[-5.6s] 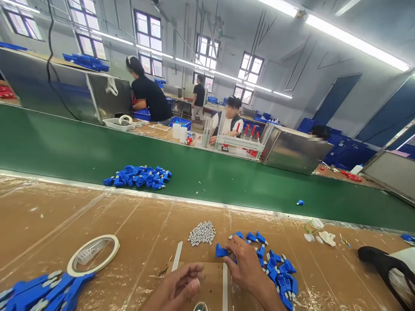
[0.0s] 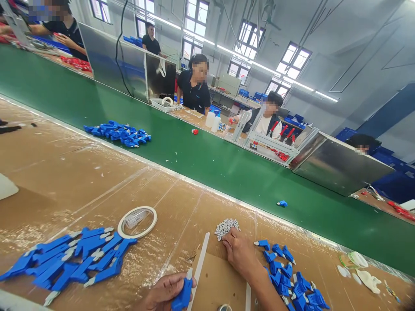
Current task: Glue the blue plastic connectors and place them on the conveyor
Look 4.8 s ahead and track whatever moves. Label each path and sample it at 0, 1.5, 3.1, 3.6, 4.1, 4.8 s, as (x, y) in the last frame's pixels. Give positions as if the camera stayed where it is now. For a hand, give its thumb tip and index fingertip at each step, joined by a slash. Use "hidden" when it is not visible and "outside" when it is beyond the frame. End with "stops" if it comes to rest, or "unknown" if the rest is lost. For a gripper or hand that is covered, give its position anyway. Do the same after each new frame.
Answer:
blue plastic connector with white tip: (184, 293) (206, 307) hidden hidden outside outside
left hand: (183, 279)/(187, 289) (205, 292)/(214, 303) unknown
right hand: (228, 240)/(223, 249) (228, 293)/(222, 291) unknown

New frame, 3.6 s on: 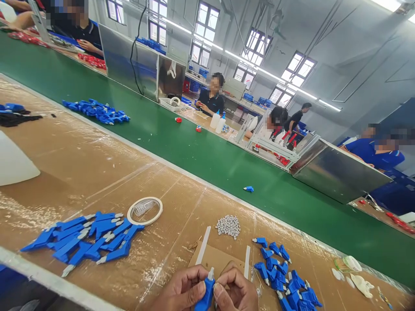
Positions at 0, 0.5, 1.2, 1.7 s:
blue plastic connector with white tip: hidden (206, 295) (206, 307) outside

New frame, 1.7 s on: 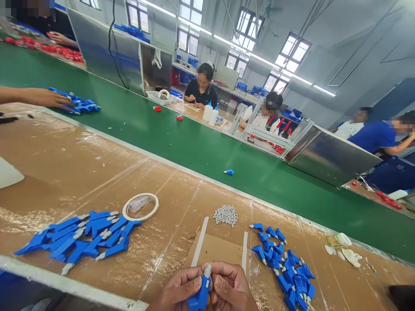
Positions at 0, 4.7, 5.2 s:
left hand: (204, 277)/(211, 294) (188, 190)/(190, 185) unknown

